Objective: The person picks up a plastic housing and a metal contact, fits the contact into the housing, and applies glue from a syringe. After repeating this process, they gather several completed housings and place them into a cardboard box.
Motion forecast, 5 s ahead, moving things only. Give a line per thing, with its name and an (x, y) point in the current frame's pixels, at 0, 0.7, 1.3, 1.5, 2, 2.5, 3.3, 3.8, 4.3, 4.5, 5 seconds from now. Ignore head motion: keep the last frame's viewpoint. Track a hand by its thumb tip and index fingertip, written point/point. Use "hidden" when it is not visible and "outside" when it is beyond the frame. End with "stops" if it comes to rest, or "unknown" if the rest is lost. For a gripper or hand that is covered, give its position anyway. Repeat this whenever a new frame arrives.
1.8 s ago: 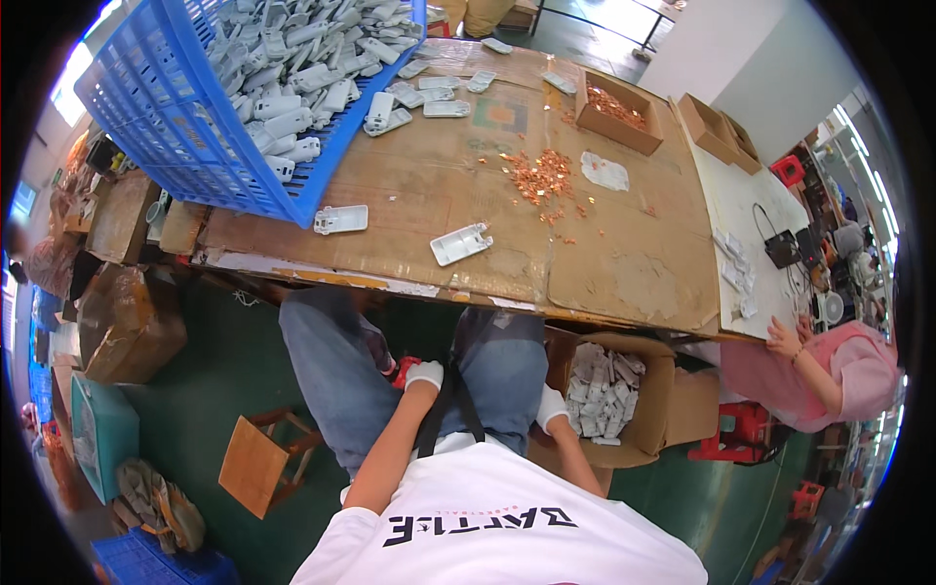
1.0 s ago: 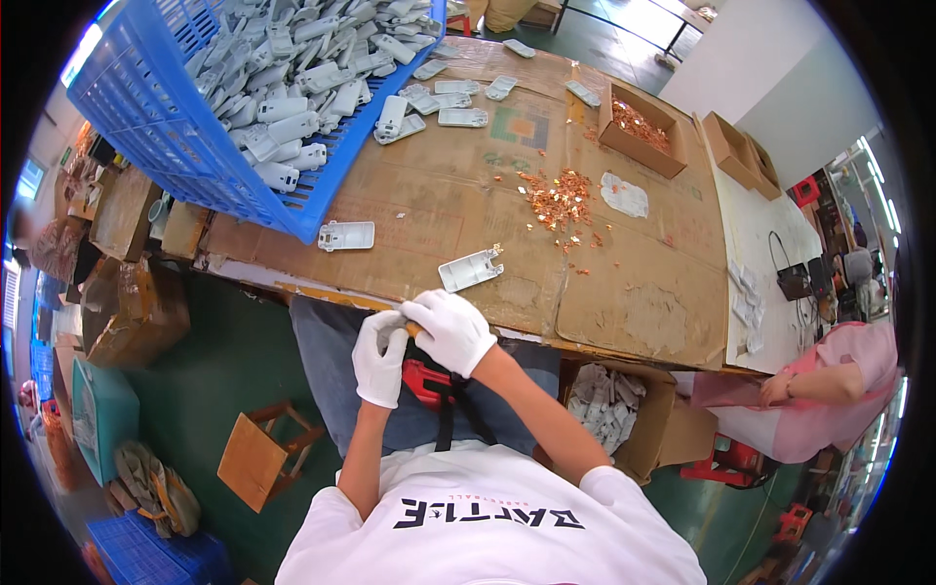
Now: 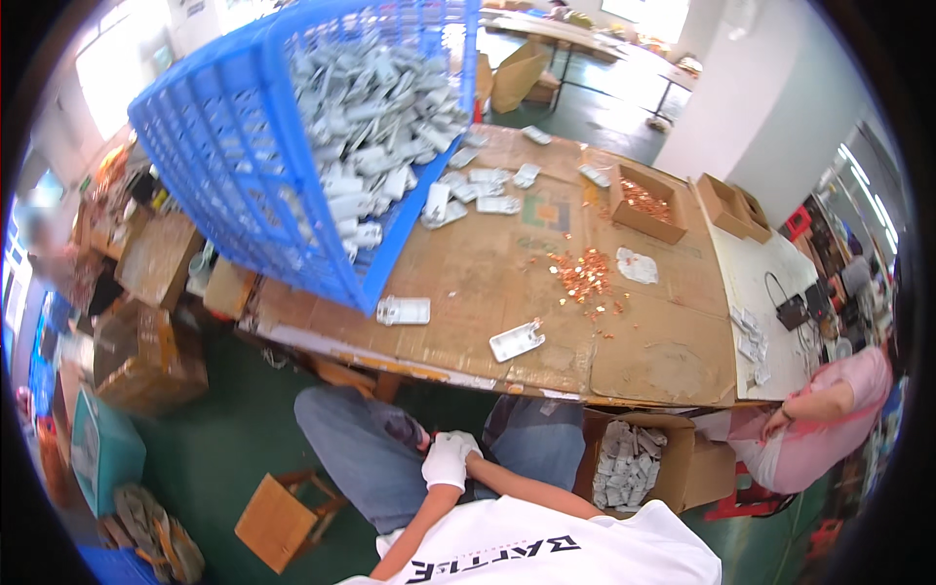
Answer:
left hand: (463, 447)/(457, 446) (451, 425)/(446, 426) (472, 419)/(463, 418) (473, 422)/(460, 424) (474, 418)/(461, 419) (472, 417)/(460, 417) (467, 418)/(460, 420) (456, 415)/(444, 427) (472, 410)/(460, 415) (475, 410)/(463, 413) (462, 415)/(450, 425)
right hand: (433, 441)/(427, 444) (452, 424)/(437, 421) unknown

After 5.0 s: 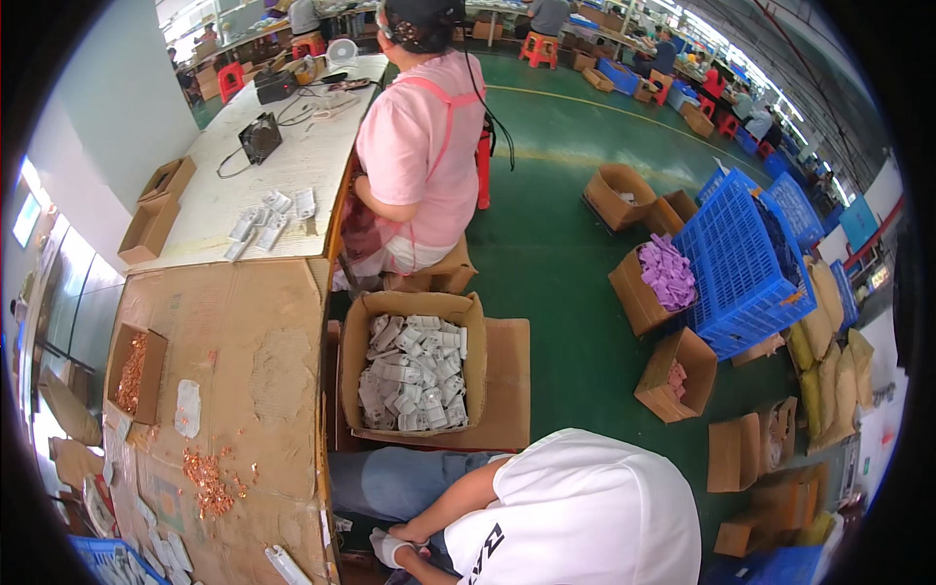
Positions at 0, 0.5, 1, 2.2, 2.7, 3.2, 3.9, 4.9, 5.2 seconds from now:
left hand: (386, 535)/(400, 541) (371, 525)/(381, 533) (381, 525)/(380, 531) (396, 541)/(394, 546) (402, 546)/(401, 552) (407, 550)/(400, 556) (398, 560)/(397, 563) (376, 527)/(380, 524) (378, 529)/(385, 532)
right hand: (383, 542)/(385, 558) (369, 526)/(369, 537) (357, 528)/(360, 536) (396, 541)/(398, 546) (393, 550)/(394, 555) (391, 543)/(399, 556) (391, 561)/(395, 566) (378, 524)/(382, 541) (377, 512)/(388, 527)

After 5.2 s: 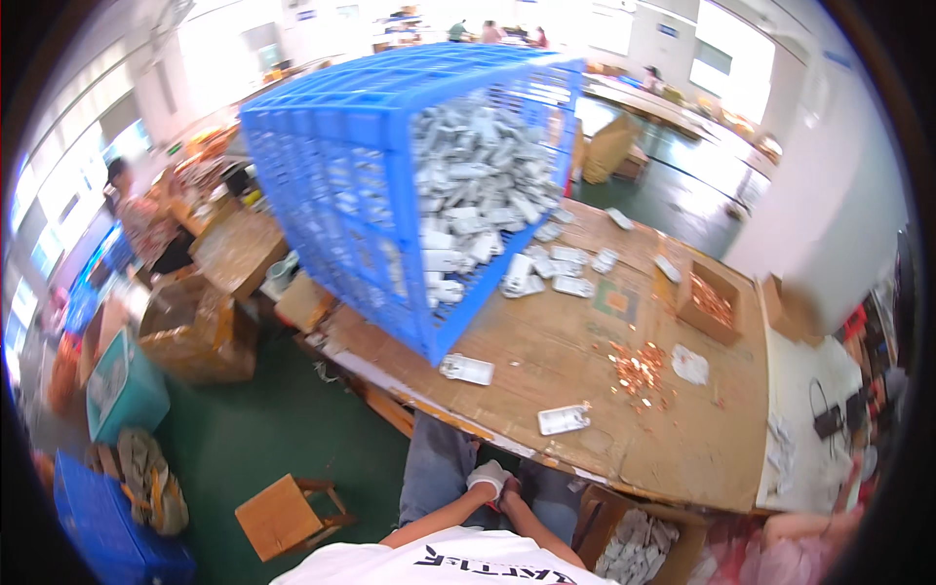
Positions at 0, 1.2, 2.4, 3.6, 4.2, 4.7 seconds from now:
left hand: (509, 473)/(498, 474) (503, 476)/(496, 473) (501, 481)/(498, 477) (493, 474)/(491, 473) (484, 481)/(486, 473) (496, 492)/(495, 490)
right hand: (509, 468)/(488, 468) (501, 462)/(482, 462) (503, 467)/(485, 466) (495, 474)/(491, 462) (479, 472)/(475, 472) (479, 473)/(476, 477)

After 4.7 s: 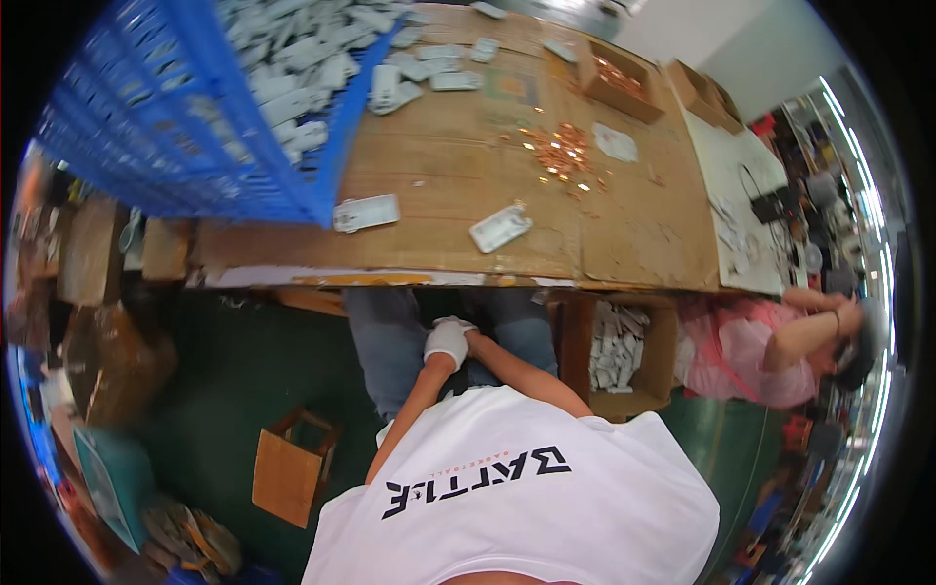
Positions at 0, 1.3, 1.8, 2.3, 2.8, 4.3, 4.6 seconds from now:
left hand: (462, 334)/(460, 331) (259, 232)/(235, 219) (278, 218)/(238, 200) (275, 225)/(245, 207) (267, 236)/(255, 209) (292, 256)/(287, 244) (324, 253)/(319, 239)
right hand: (434, 319)/(433, 324) (318, 243)/(332, 180) (303, 224)/(320, 178) (301, 218)/(312, 194) (319, 222)/(323, 196) (586, 203)/(588, 196) (590, 200)/(593, 192)

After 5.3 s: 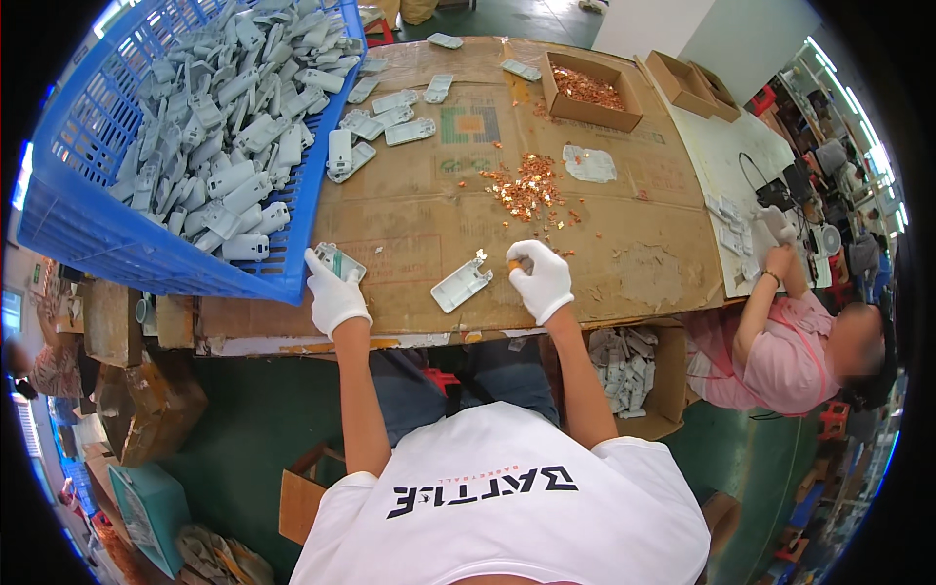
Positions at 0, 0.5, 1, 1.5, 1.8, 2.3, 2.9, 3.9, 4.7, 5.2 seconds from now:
white plastic housing: (341, 263) (389, 274) (420, 293) (434, 307) (445, 321) (449, 339) (437, 340) (464, 359) (457, 389) (480, 399)
teal syringe-like tool: (338, 265) (373, 278) (418, 307) (435, 317) (429, 314) (438, 333) (437, 327) hidden (478, 423) (503, 424)
small copper contact: (510, 259) (432, 282) (428, 283) (443, 292) (447, 298) hidden hidden (472, 340) (463, 384) (484, 396)
left hand: (352, 271)/(313, 256) (389, 285)/(383, 264) (434, 308)/(412, 272) (439, 318)/(423, 291) (439, 321)/(429, 294) (451, 337)/(449, 306) (452, 335)/(446, 311) (465, 368)/(446, 322) (468, 400)/(490, 374) (479, 402)/(505, 388)
right hand: (514, 266)/(512, 255) (439, 293)/(435, 277) (446, 292)/(436, 279) (446, 306)/(449, 284) (451, 308)/(451, 288) (464, 323)/(459, 290) (437, 337)/(443, 321) (552, 426)/(538, 420) (522, 516)/(506, 496) (538, 529)/(519, 504)

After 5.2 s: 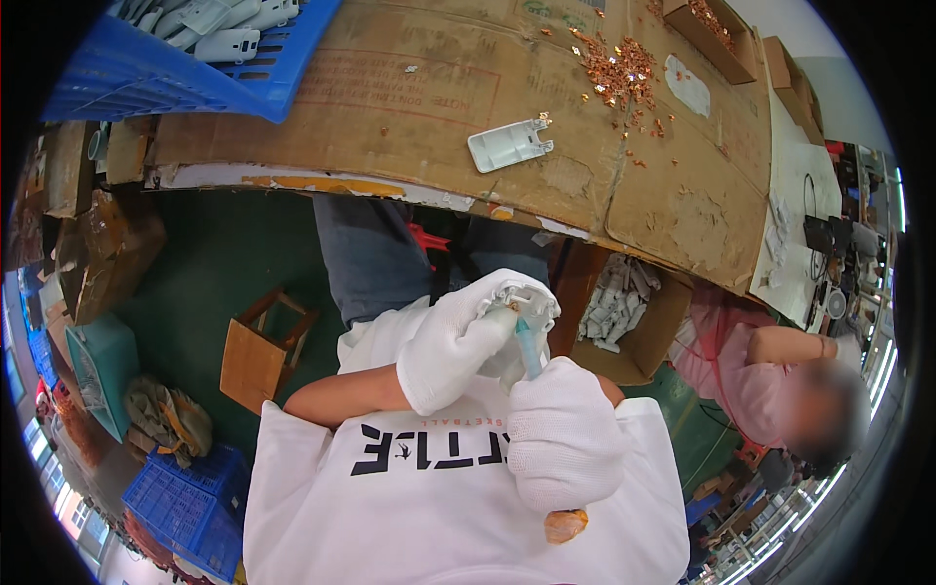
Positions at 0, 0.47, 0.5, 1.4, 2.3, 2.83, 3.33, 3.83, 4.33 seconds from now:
white plastic housing: (519, 319) (530, 327) (531, 328) (503, 326) (523, 337) (517, 193) (639, 185) (757, 201) (769, 206)
teal syringe-like tool: (529, 354) (531, 358) (532, 360) (531, 358) (527, 361) (488, 276) (609, 222) (641, 188) (663, 165)
left hand: (505, 313)/(542, 304) (508, 332)/(549, 319) (509, 332)/(549, 321) (490, 332)/(529, 311) (518, 344)/(548, 321) (479, 168)/(512, 163) (566, 201)/(562, 165) (453, 177)/(470, 165) outside
right hand: (537, 499)/(531, 472) (565, 463)/(532, 474) (566, 464)/(529, 474) (553, 532)/(547, 479) (528, 497)/(541, 475) (491, 269)/(501, 233) (617, 213)/(626, 196) (739, 207)/(750, 204) (657, 162)/(667, 154)

